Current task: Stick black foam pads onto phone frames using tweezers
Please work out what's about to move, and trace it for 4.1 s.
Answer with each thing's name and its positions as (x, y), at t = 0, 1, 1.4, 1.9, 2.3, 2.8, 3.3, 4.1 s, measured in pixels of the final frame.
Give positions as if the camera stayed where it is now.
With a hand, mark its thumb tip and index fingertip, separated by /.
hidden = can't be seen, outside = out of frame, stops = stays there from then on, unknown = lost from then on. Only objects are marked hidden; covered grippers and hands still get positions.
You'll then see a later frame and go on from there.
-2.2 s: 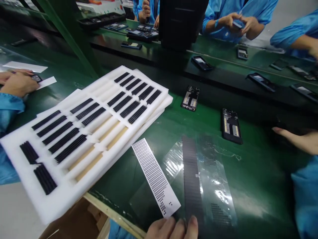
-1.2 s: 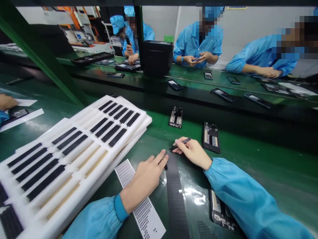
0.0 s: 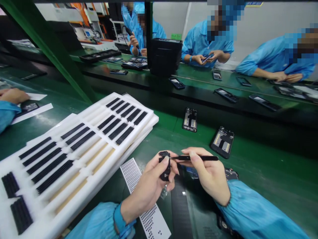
black tweezers: (195, 158) (219, 151) (219, 152) (239, 155) (249, 174) (267, 194) (242, 168) (184, 181)
bunch of small black plastic covers: (164, 165) hidden hidden (196, 170) (210, 179) (213, 196) (142, 195) (150, 204)
white sheet of black foam dots: (144, 199) (144, 199) (144, 199) (144, 199) (144, 199) (144, 199) (153, 188) (153, 189)
left hand: (169, 158)/(175, 157) (179, 168)/(193, 158) (180, 168)/(194, 158) (200, 166)/(204, 169) (214, 177)/(225, 187) (216, 193)/(228, 195) (148, 201)/(152, 184) (147, 220)/(165, 197)
right hand: (190, 154)/(181, 155) (217, 146)/(208, 153) (216, 148)/(207, 153) (234, 150)/(221, 153) (242, 166)/(232, 171) (255, 188)/(241, 190) (227, 168)/(214, 169) (180, 180)/(176, 188)

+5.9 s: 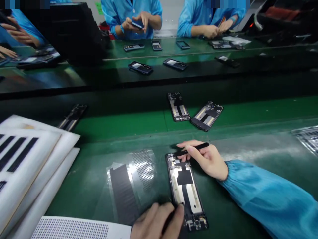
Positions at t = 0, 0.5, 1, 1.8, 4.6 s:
black tweezers: (193, 149) (193, 152) (197, 136) (192, 134) (134, 178)
black phone frame: hidden hidden (182, 182) (182, 182) (191, 108)
white sheet of black foam dots: (82, 230) (82, 230) (82, 230) (82, 230) outside
right hand: (186, 146)/(178, 147) (185, 153)/(178, 155) (198, 130)/(188, 135) (197, 125)/(189, 127) (121, 137)/(134, 162)

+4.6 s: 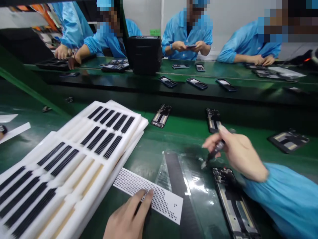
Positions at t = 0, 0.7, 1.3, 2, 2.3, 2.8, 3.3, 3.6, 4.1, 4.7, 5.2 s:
black tweezers: (214, 153) (182, 144) (189, 156) (207, 134) (205, 136) (203, 139) (226, 141) (232, 153) (242, 168) (184, 181) (179, 185)
bunch of small black plastic covers: hidden hidden (165, 174) (155, 167) (181, 158) (182, 156) (183, 154) (195, 168) (202, 181) (169, 201) (152, 212)
left hand: (135, 212)/(152, 194) (152, 170)/(166, 158) (169, 168)/(176, 157) (155, 157)/(161, 152) (170, 163)/(182, 151) (170, 158)/(182, 147) (188, 152)/(189, 149) (200, 169)/(205, 160) (206, 179)/(212, 169) (130, 226)/(135, 194) (149, 232)/(165, 204)
right hand: (218, 124)/(204, 145) (180, 140)/(175, 145) (187, 151)/(179, 153) (205, 131)/(196, 135) (203, 131)/(199, 139) (201, 136)/(194, 142) (222, 135)/(212, 141) (224, 150)/(216, 154) (233, 164)/(222, 165) (178, 178)/(175, 184) (176, 184)/(174, 191)

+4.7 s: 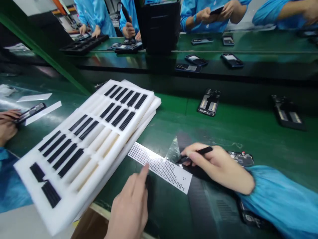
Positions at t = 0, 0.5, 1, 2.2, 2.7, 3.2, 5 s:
black tweezers: (195, 154) (189, 160) (191, 160) (265, 146) (255, 146) (284, 135) hidden
bunch of small black plastic covers: (178, 171) (160, 180) (160, 181) hidden hidden hidden hidden
black phone frame: (248, 188) (248, 188) (248, 188) (248, 188) (248, 188) (244, 177) (215, 109)
black phone frame: (209, 102) (209, 102) (209, 102) (209, 102) (209, 102) (209, 102) (264, 110)
white sheet of black foam dots: (160, 167) (161, 166) (160, 166) (157, 160) stops
left hand: (141, 185)/(145, 161) (158, 194)/(173, 175) (159, 192)/(173, 175) unknown
right hand: (189, 150)/(185, 157) (185, 158)/(183, 165) (187, 162)/(182, 165) (259, 143)/(245, 143) (267, 154)/(253, 153) (299, 129)/(270, 133) (254, 100)/(277, 102)

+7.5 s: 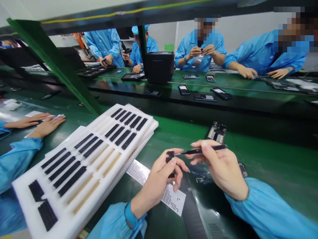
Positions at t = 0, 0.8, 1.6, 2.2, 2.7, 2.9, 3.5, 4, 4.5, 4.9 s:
black tweezers: (203, 150) (197, 156) (209, 143) (212, 142) (234, 159) (237, 164) (249, 178) (183, 177) (184, 178) (186, 180)
bunch of small black plastic covers: (171, 164) (172, 166) hidden hidden (200, 168) (203, 172) (199, 186) (159, 206) (156, 202) hidden
left hand: (174, 158)/(179, 153) (174, 159)/(181, 155) (177, 161)/(189, 151) (183, 157)/(190, 149) (208, 173)/(214, 178) (211, 177)/(217, 178) (195, 177)/(208, 180) (147, 215)/(163, 198) (153, 215)/(169, 195) (155, 215)/(169, 196)
right hand: (201, 143)/(193, 145) (194, 151)/(187, 153) (206, 138)/(200, 144) (210, 138)/(202, 144) (230, 153)/(219, 157) (232, 158)/(220, 161) (248, 164)/(234, 164) (177, 176)/(177, 184) (180, 176)/(180, 187) (182, 181)/(178, 186)

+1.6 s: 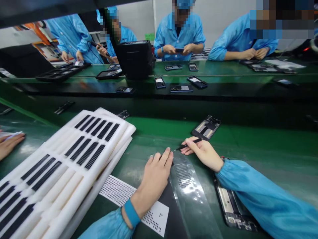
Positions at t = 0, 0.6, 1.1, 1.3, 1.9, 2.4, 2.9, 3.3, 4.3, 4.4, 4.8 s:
black tweezers: (190, 144) (192, 143) (210, 177) (213, 183) (226, 211) (160, 195) (163, 194) (165, 196) (169, 205) (169, 204) (165, 202)
bunch of small black plastic covers: hidden hidden (172, 189) (175, 196) (171, 217) (137, 233) (136, 226) hidden hidden hidden hidden
left hand: (158, 169)/(172, 154) (163, 165)/(172, 153) (180, 197)/(190, 201) (183, 205)/(192, 200) (164, 207)/(182, 204) outside/(142, 220) outside/(151, 213) outside/(151, 215) outside/(149, 214) outside/(149, 214) outside/(150, 215)
right hand: (185, 139)/(182, 145) (189, 140)/(183, 146) (203, 169)/(193, 175) (206, 176)/(194, 179) (224, 191)/(207, 188) (152, 196)/(155, 203) (157, 193)/(160, 204) (160, 198)/(157, 205) (164, 210)/(156, 213) (163, 208)/(157, 212) (162, 203)/(151, 202)

